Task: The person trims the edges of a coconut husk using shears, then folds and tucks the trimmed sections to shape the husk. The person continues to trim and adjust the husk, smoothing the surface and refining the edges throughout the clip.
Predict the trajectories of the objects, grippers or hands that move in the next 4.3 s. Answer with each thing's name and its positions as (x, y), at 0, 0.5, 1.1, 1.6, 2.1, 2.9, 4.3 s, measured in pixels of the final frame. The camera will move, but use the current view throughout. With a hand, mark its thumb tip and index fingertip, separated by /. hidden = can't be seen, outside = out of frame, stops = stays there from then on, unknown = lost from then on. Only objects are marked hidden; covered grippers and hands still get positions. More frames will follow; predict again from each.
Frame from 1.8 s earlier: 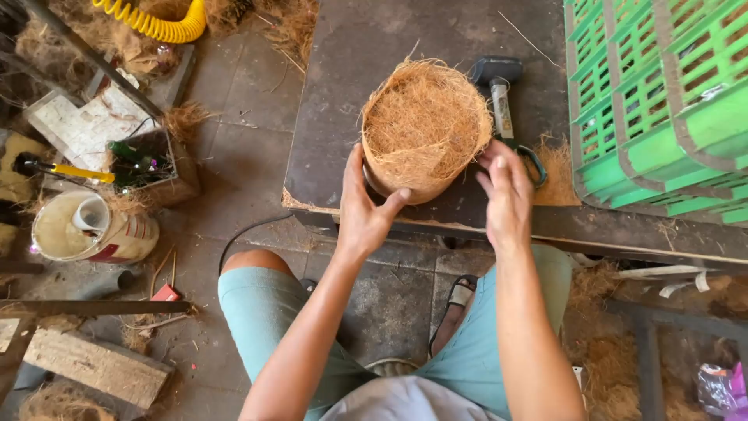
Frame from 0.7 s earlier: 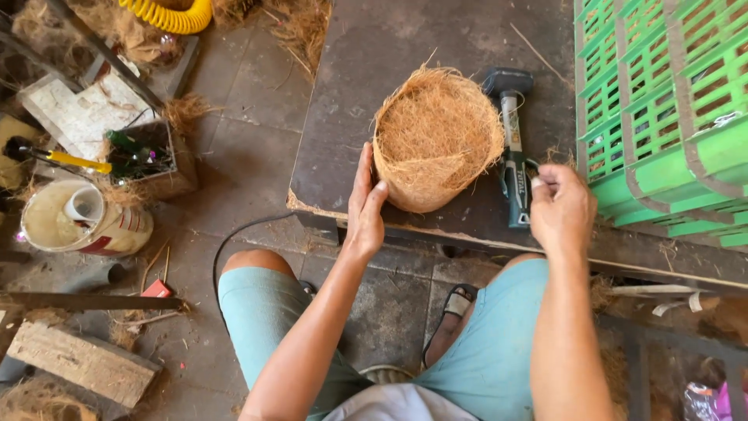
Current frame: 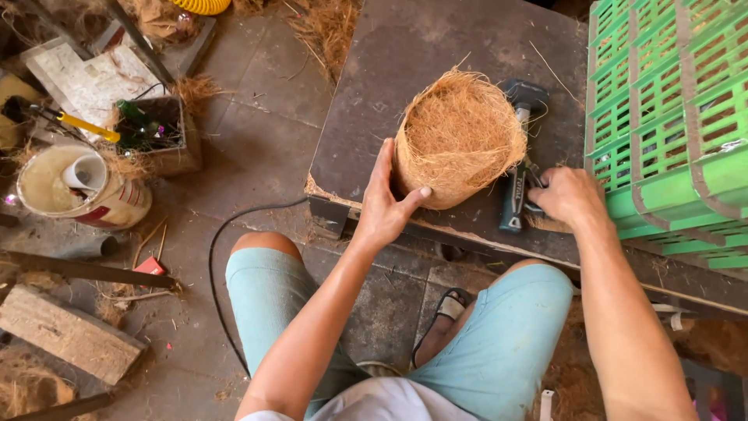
round coconut fiber pot: (459, 139) (458, 139) (465, 145) (460, 149) (470, 151) (461, 153) (463, 154)
green-handled metal shears: (533, 182) (539, 186) (545, 189) (586, 200) (642, 159) (597, 146) (579, 151)
left hand: (429, 192)/(391, 141) (428, 197)/(393, 136) (434, 200)/(400, 147) (423, 191)/(409, 153) (482, 169)/(480, 161) (475, 158)/(476, 167) (476, 158)/(477, 168)
right hand: (530, 201)/(541, 189) (546, 210)/(559, 192) (549, 209)/(561, 191) (593, 222)/(624, 215) (690, 194)/(698, 134) (632, 179)/(639, 118) (610, 173)/(634, 142)

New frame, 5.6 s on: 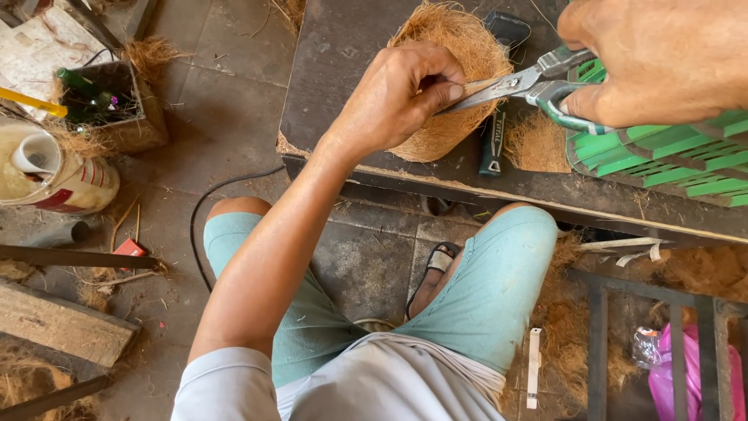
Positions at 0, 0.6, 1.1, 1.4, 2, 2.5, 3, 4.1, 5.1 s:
green-handled metal shears: (535, 81) (535, 81) (537, 82) (532, 79) (518, 84) (513, 86) (502, 89) (488, 97) (560, 45)
left hand: (454, 88)/(454, 96) (452, 85)/(455, 93) (454, 86)/(459, 96) (452, 86)/(458, 94) (452, 85)/(458, 94) (452, 86)/(458, 93) (449, 85)/(457, 92) (448, 81)/(455, 88) (413, 19)/(414, 25)
right hand: (567, 104)/(608, 65) (567, 106)/(609, 71) (578, 101)/(616, 71) (574, 100)/(607, 69) (564, 100)/(589, 62) (556, 98)/(576, 72) (539, 104)/(562, 72) (532, 102)/(533, 79) (577, 84)/(622, 66)

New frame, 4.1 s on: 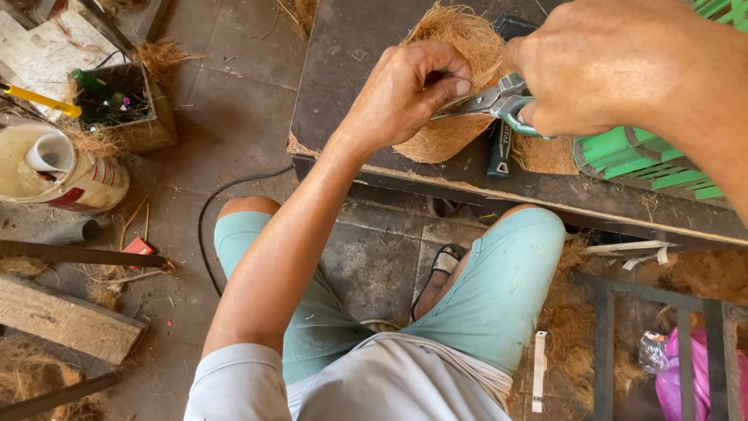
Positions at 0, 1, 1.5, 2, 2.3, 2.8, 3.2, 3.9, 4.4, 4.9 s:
green-handled metal shears: (496, 99) (567, 48) (561, 104) (532, 126) stops
small strip of coconut fiber: hidden (436, 10) (329, 72) (357, 107) (386, 134) (432, 169) (453, 163) (427, 130) (442, 162) (458, 160)
left hand: (457, 83)/(464, 90) (423, 23)/(424, 29) (330, 72)/(315, 60) (359, 109)/(355, 101) (389, 136)/(387, 133) (439, 170)/(434, 166) (420, 164)/(413, 144) (411, 143)/(407, 125) (434, 166)/(434, 161) (433, 170)/(435, 164)
right hand: (540, 104)/(541, 82) (584, 87)/(629, 70) (551, 137)/(559, 140) (534, 145)/(544, 135) (460, 176)/(459, 157) (449, 174)/(451, 158) (467, 173)/(468, 165) (467, 132)/(472, 107) (463, 151)/(461, 135) (471, 155)/(475, 137)

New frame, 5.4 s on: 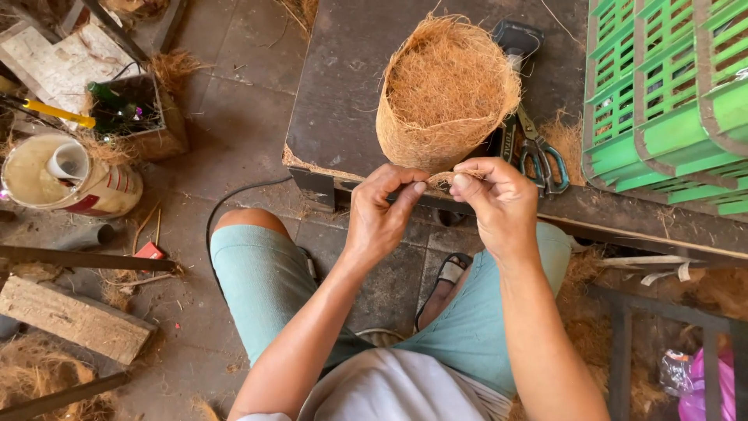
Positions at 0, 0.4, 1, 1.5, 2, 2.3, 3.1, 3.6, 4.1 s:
small strip of coconut fiber: (442, 179) (470, 172) (436, 159) (436, 154) (438, 160) (429, 159) (413, 167) stops
left hand: (423, 183)/(428, 176) (401, 168)/(401, 151) (418, 165)/(404, 142) (402, 154)/(409, 153) (402, 156)/(408, 154) (398, 154)/(405, 150) (403, 163)/(406, 166) (409, 175)/(395, 149) (413, 181)/(391, 146)
right hand: (457, 176)/(459, 165) (487, 169)/(490, 162) (458, 160)/(464, 150) (460, 165)/(470, 152) (461, 167)/(478, 150) (449, 166)/(455, 151) (436, 180)/(438, 176) (427, 183)/(435, 162) (428, 180)/(429, 175)

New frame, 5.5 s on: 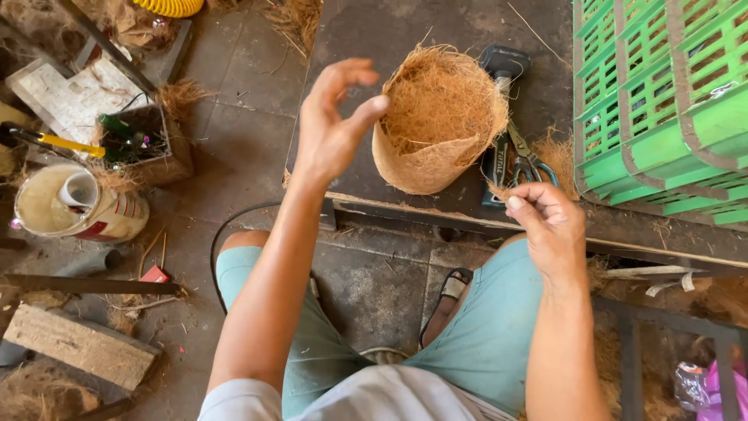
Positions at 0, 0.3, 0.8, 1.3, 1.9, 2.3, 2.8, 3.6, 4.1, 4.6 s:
round coconut fiber pot: (438, 120) (438, 120) (444, 116) (444, 117) (444, 117) (442, 119) (440, 116) (383, 117) stops
small strip of coconut fiber: (500, 193) (525, 169) (517, 153) (516, 156) (503, 161) (511, 165) (493, 150) hidden hidden hidden
left hand: (386, 102)/(378, 87) (395, 171)/(391, 146) (413, 175)/(396, 138) (408, 173)/(393, 142) (405, 176)/(379, 143) (415, 185)/(376, 138) (375, 152)/(370, 118) (320, 169)/(323, 165) (392, 205)/(392, 178) (386, 203)/(385, 175)
right hand: (513, 198)/(511, 193) (537, 182)/(544, 173) (529, 160)/(528, 152) (526, 162)/(522, 157) (521, 166)/(521, 153) (545, 162)/(548, 148) (490, 165)/(490, 140) (409, 172)/(417, 146) (388, 157)/(392, 151) (396, 158)/(394, 144)

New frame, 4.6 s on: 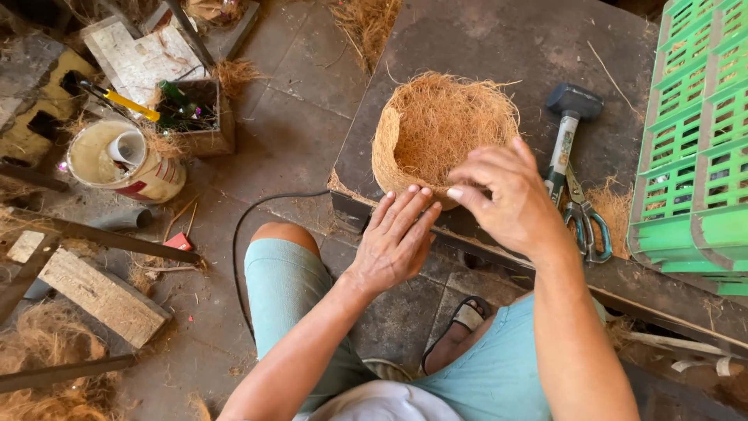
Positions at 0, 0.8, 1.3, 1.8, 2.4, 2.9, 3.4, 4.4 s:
round coconut fiber pot: (444, 140) (446, 139) (432, 146) (421, 143) stops
green-handled metal shears: (581, 210) (567, 206) (636, 192) (666, 130) (495, 133) (455, 139) (450, 142) (442, 142)
left hand: (435, 232)/(442, 204) (436, 200)/(382, 161) (411, 195)/(380, 155) (402, 188)/(379, 154) stops
right hand: (456, 189)/(455, 174) (566, 226)/(591, 213) (673, 209)/(662, 197) (726, 143)/(679, 112) (547, 137)/(526, 109) (500, 133)/(496, 107) (491, 137)/(488, 109) (486, 141)/(483, 113)

